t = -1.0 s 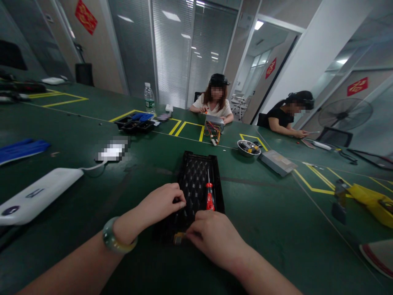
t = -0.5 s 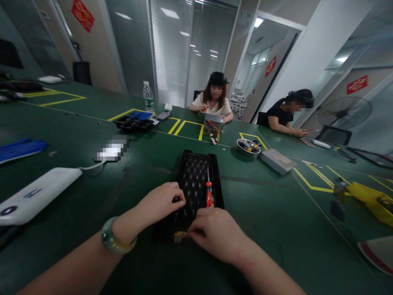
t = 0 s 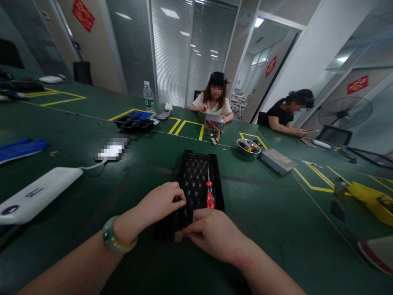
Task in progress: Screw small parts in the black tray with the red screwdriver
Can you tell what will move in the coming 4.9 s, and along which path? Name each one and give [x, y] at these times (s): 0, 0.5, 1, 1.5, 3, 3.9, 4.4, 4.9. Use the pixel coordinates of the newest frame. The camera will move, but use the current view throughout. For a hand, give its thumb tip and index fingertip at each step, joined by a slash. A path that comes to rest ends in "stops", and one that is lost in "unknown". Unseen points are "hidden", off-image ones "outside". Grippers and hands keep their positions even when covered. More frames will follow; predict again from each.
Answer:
red and black screwdriver: [209, 194] [210, 194] [210, 193] [231, 185] [234, 199] [220, 203] [220, 202] [219, 200]
left hand: [184, 201]/[183, 204] [185, 197]/[185, 200] [182, 212]/[189, 211] [185, 198]/[187, 195] [191, 214]/[200, 198] [178, 231]/[191, 227] [174, 228]/[192, 220] [175, 227]/[189, 221]
right hand: [191, 234]/[181, 235] [206, 200]/[207, 187] [209, 205]/[206, 190] [249, 176]/[236, 178] [265, 190]/[241, 190] [219, 193]/[223, 193] [220, 190]/[223, 192] [219, 189]/[222, 191]

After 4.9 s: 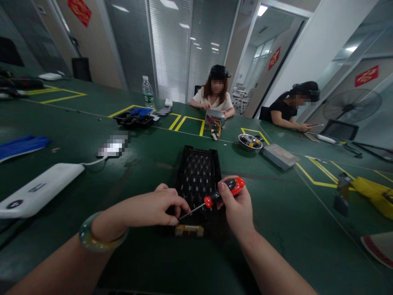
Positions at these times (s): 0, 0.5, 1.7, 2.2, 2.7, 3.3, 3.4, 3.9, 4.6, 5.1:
red and black screwdriver: [219, 195] [219, 196] [225, 195] [220, 199] [218, 200] [210, 206] [210, 206] [218, 200] stops
left hand: [175, 221]/[189, 216] [175, 222]/[181, 221] [176, 221]/[187, 216] [176, 220]/[180, 223] [178, 218]/[176, 222] [180, 205]/[177, 210] [179, 206]/[176, 211] [179, 213]/[174, 219] stops
right hand: [219, 184]/[222, 186] [218, 183]/[222, 187] [226, 181]/[230, 185] [221, 184]/[225, 188] [220, 187]/[223, 191] [212, 197]/[216, 196] [213, 197]/[217, 196] [222, 185]/[224, 190] [222, 182]/[223, 186] [223, 182]/[224, 186]

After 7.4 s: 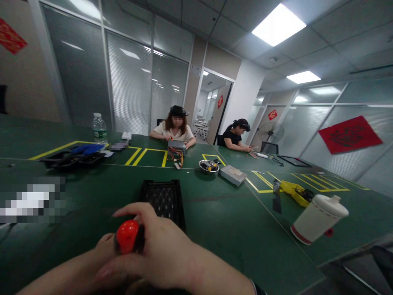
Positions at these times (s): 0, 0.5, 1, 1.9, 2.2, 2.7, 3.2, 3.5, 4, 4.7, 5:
red and black screwdriver: [128, 238] [137, 232] [138, 236] [156, 213] [159, 213] [156, 215] [170, 205] [168, 206] [169, 204] stops
right hand: [92, 287]/[119, 212] [119, 276]/[128, 224] [128, 260]/[126, 230] [145, 226]/[153, 213] [154, 225]/[160, 215] [151, 226]/[157, 216] [163, 211]/[167, 202] [162, 212]/[165, 205] [162, 210]/[166, 203] stops

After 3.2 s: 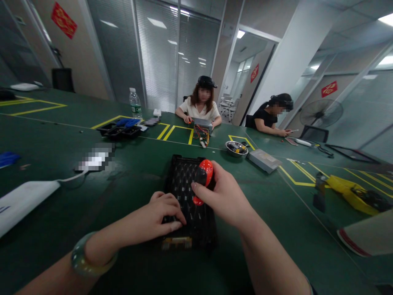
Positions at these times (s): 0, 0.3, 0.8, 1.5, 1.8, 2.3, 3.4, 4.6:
left hand: [180, 226]/[185, 226] [179, 230]/[187, 233] [182, 230]/[186, 235] [180, 232]/[186, 236] [182, 234]/[188, 237] [181, 233]/[187, 238] [178, 233]/[189, 240] [178, 237]/[189, 240]

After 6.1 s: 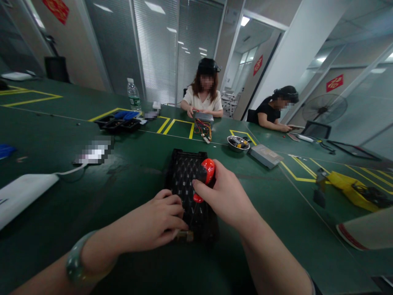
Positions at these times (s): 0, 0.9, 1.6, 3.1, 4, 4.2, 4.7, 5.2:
red and black screwdriver: [203, 178] [211, 177] [215, 177] [217, 180] [204, 181] [204, 182] [199, 186] [200, 185]
left hand: [180, 230]/[189, 234] [190, 232]/[191, 230] [191, 230]/[193, 226] [192, 209]/[193, 208] [189, 212]/[192, 213] [190, 222]/[192, 223] [190, 223]/[192, 223] [190, 222]/[193, 220]
right hand: [198, 182]/[202, 177] [204, 182]/[211, 178] [209, 183]/[216, 179] [213, 186]/[218, 180] [199, 188]/[205, 184] [199, 187]/[204, 184] [196, 193]/[202, 190] [195, 193]/[202, 189]

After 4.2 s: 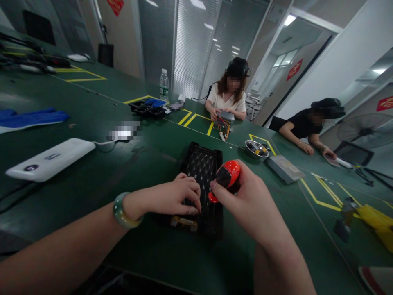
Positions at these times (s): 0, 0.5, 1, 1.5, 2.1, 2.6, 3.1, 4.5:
red and black screwdriver: [222, 179] [217, 181] [218, 181] [218, 183] [240, 190] [237, 191] [220, 186] [220, 186]
left hand: [198, 214]/[200, 215] [197, 215]/[199, 215] [198, 214]/[201, 213] [195, 216]/[200, 213] [197, 228]/[202, 223] [199, 224]/[199, 222] [196, 220]/[197, 218] unknown
right hand: [216, 182]/[222, 181] [212, 187]/[219, 186] [212, 187]/[219, 185] [212, 188]/[219, 185] [232, 200]/[231, 183] [227, 202]/[226, 184] [213, 196]/[215, 188] [214, 196]/[214, 186]

